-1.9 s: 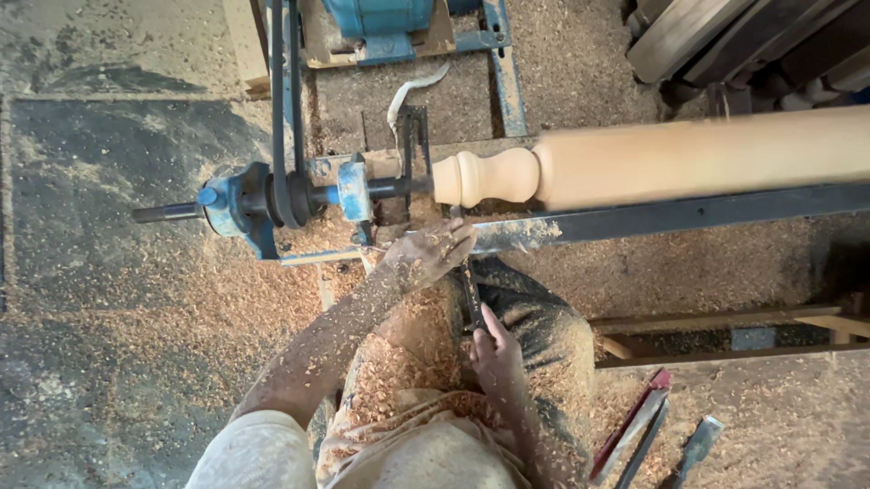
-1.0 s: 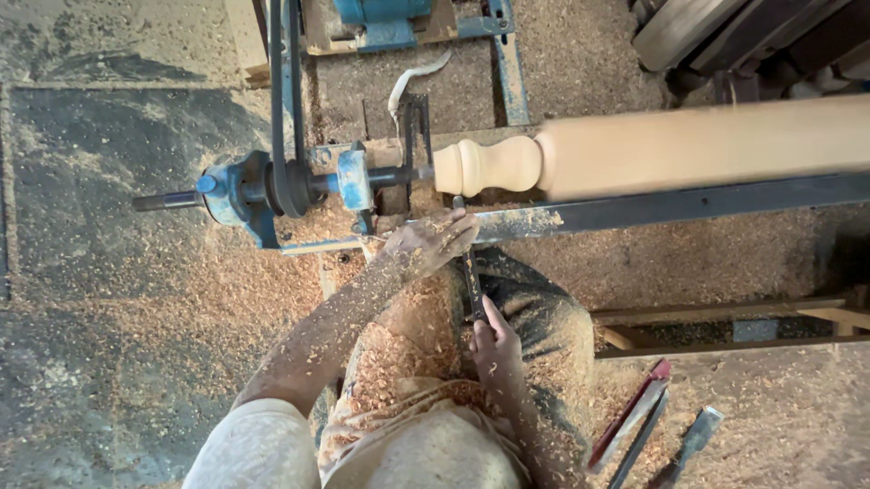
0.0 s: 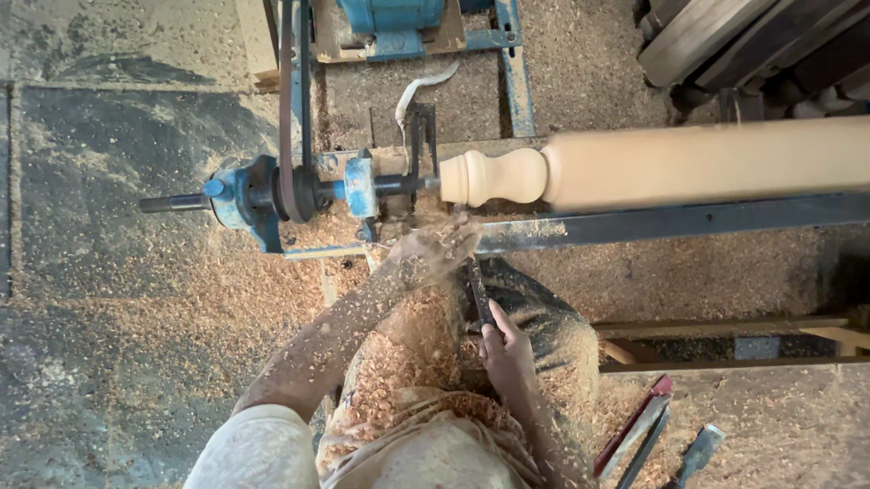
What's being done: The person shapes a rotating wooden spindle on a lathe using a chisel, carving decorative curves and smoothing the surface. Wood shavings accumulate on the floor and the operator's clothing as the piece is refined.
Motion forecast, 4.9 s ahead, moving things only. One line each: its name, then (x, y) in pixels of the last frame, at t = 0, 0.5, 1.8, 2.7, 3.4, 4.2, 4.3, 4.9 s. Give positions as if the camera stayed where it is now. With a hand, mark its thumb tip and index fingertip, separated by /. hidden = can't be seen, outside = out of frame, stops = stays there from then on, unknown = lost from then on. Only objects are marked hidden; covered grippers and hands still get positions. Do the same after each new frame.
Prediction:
left hand: (401, 263)/(448, 225) (449, 283)/(473, 249) (462, 251)/(479, 234) (470, 245)/(482, 228) (467, 266)/(476, 227) (467, 248)/(474, 226) (462, 247)/(475, 231) (465, 272)/(478, 235)
right hand: (484, 329)/(489, 301) (489, 325)/(491, 298) (482, 327)/(488, 300) (490, 318)/(490, 291) (494, 314)/(494, 286) (487, 321)/(489, 295) (473, 327)/(478, 301) (477, 322)/(482, 296)

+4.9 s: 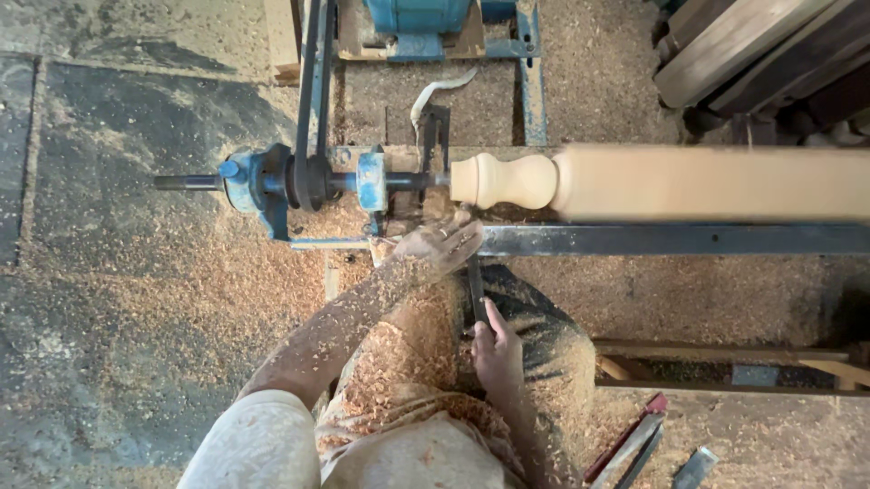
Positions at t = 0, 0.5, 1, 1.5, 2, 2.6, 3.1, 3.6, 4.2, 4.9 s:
dark narrow turning chisel: (476, 287) (482, 284) (486, 282) (486, 279) (471, 286) (484, 281) (611, 374) (583, 416) stops
red-backed sandpaper strip: (629, 439) (629, 439) (629, 439) (629, 439) (629, 439) (629, 439) (629, 439) (629, 439) (638, 449) (689, 455)
left hand: (469, 275)/(485, 238) (383, 267)/(443, 221) (453, 242)/(473, 222) (468, 255)/(475, 224) (452, 252)/(473, 234) (471, 253)/(474, 223) (536, 292)/(533, 243) (512, 353)/(510, 313) (377, 335)/(372, 304) (393, 313)/(398, 286)
right hand: (477, 325)/(483, 300) (487, 321)/(491, 295) (493, 317)/(495, 289) (496, 314)/(496, 286) (469, 324)/(476, 299) (493, 314)/(495, 287) (600, 419)/(612, 397) outside/(589, 481) (606, 465)/(626, 469) (644, 449)/(647, 458)

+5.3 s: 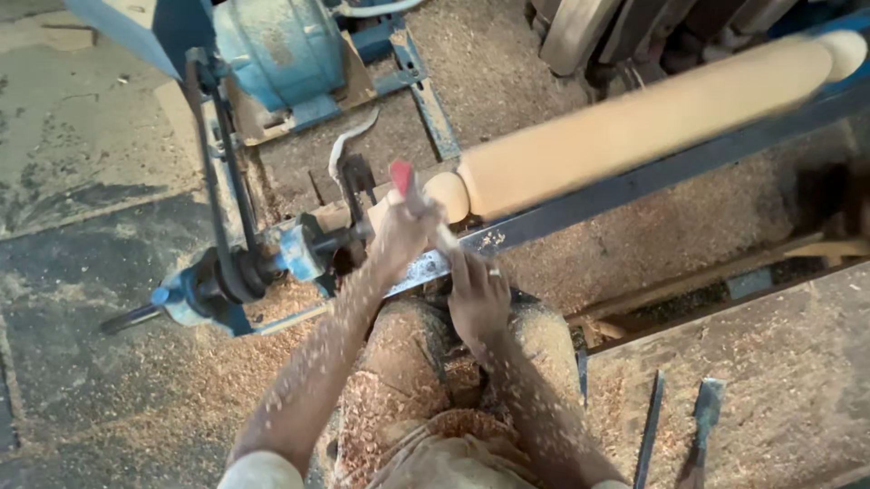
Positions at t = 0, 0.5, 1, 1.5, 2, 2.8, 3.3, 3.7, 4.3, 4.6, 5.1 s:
red-backed sandpaper strip: (431, 220) (459, 182) (456, 182) (447, 187) (455, 201) (476, 205) (481, 203) (482, 202) (458, 188) (457, 197) (447, 200)
left hand: (439, 217)/(439, 219) (459, 177)/(444, 170) (454, 176)/(442, 172) (443, 177)/(424, 163) (441, 178)/(446, 165) (466, 184)/(464, 184) (474, 185)/(473, 178) (474, 188)/(471, 183) (443, 184)/(447, 168) (453, 173)/(448, 172) (445, 175)/(443, 171)
right hand: (457, 268)/(459, 250) (467, 237)/(476, 212) (463, 230)/(473, 212) (461, 243)/(464, 219) (454, 228)/(461, 234) (479, 227)/(478, 235) (484, 227)/(482, 235) (484, 227)/(484, 237) (457, 247)/(475, 214) (453, 236)/(469, 207) (449, 238)/(463, 208)

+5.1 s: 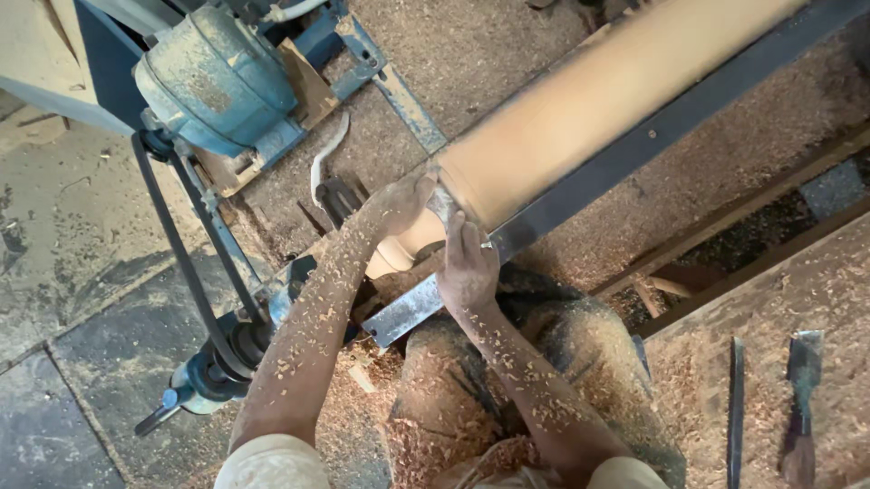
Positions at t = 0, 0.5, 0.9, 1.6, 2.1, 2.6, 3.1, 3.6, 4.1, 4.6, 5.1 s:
red-backed sandpaper strip: (442, 204) (429, 214) (438, 203) (412, 218) (418, 218) (445, 216) (412, 236) (420, 240) (423, 240) (430, 238) (445, 221)
left hand: (432, 175)/(431, 167) (418, 188)/(422, 172) (422, 178)/(420, 173) (414, 188)/(414, 180) (418, 215)/(407, 210) (425, 188)/(422, 189) (358, 237)/(363, 183) (348, 267)/(358, 207) (360, 225)/(365, 188) (351, 262)/(359, 200) (332, 186)/(343, 166)
right hand: (454, 247)/(461, 211) (445, 260)/(446, 224) (451, 244)/(453, 212) (438, 252)/(436, 218) (445, 231)/(454, 245) (457, 223)/(462, 234) (426, 236)/(441, 248) (428, 235)/(439, 244) (427, 239)/(442, 244) (433, 236)/(448, 241) (447, 225)/(459, 237)

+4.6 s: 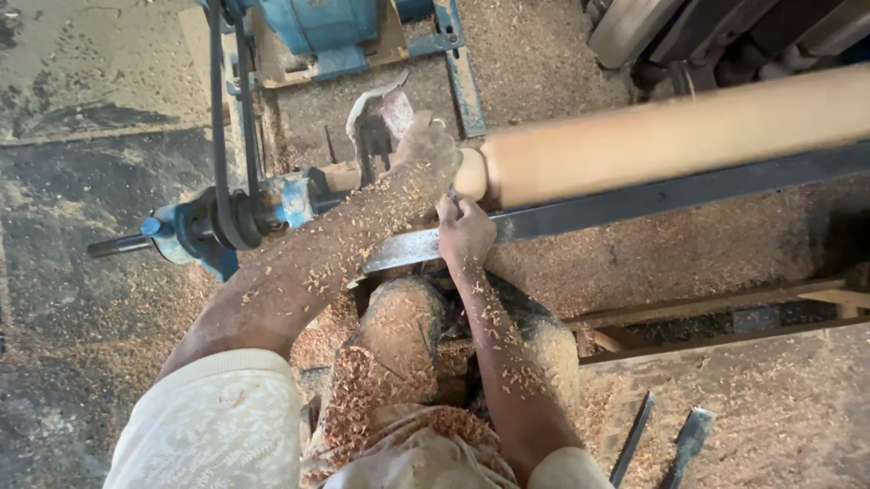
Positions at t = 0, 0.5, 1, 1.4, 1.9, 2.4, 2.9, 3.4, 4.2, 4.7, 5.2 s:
red-backed sandpaper strip: (447, 193) (462, 190) (475, 189) (463, 184) (436, 189) (446, 186) (423, 191) (427, 190) (438, 191) (438, 195) (414, 191)
left hand: (382, 172)/(413, 124) (380, 114)/(399, 101) (482, 155)/(484, 153) (482, 171)/(484, 164) (438, 152)/(435, 153) (444, 156)/(444, 152) (424, 160)/(420, 165) (420, 174)/(426, 167) (438, 165)/(439, 162) (436, 167)/(435, 169) (413, 163)/(422, 161)
right hand: (445, 198)/(453, 210) (461, 193)/(464, 211) (476, 193)/(474, 206) (464, 194)/(465, 204) (434, 195)/(441, 206) (438, 195)/(448, 204) (419, 206)/(429, 222) (424, 205)/(433, 215) (432, 205)/(436, 218) (432, 202)/(440, 215) (409, 206)/(413, 209)

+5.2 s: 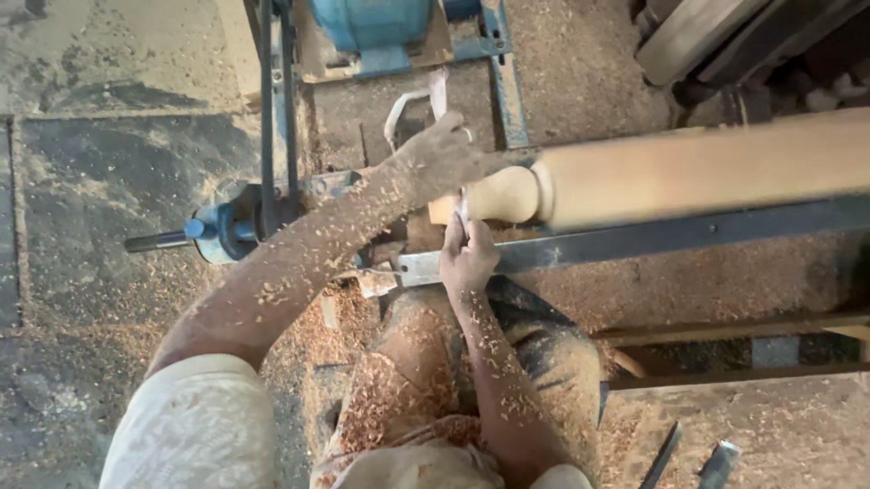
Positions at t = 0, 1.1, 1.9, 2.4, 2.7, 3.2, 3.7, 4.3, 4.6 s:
red-backed sandpaper strip: (461, 201) (456, 210) (460, 205) (494, 191) (451, 187) (469, 206) stops
left hand: (462, 172)/(471, 170) (457, 172)/(454, 173) (462, 170)/(459, 171) (482, 166)/(486, 166) (441, 201)/(451, 198) (466, 172)/(478, 171) (476, 178)/(473, 182) (480, 175)/(478, 171) (460, 195)/(470, 171)
right hand: (454, 217)/(458, 220) (450, 219)/(452, 217) (457, 214)/(463, 223) (485, 209)/(484, 216) (450, 244)/(462, 209) (470, 217)/(475, 214) (465, 221)/(471, 234) (465, 221)/(476, 233) (469, 221)/(480, 233)

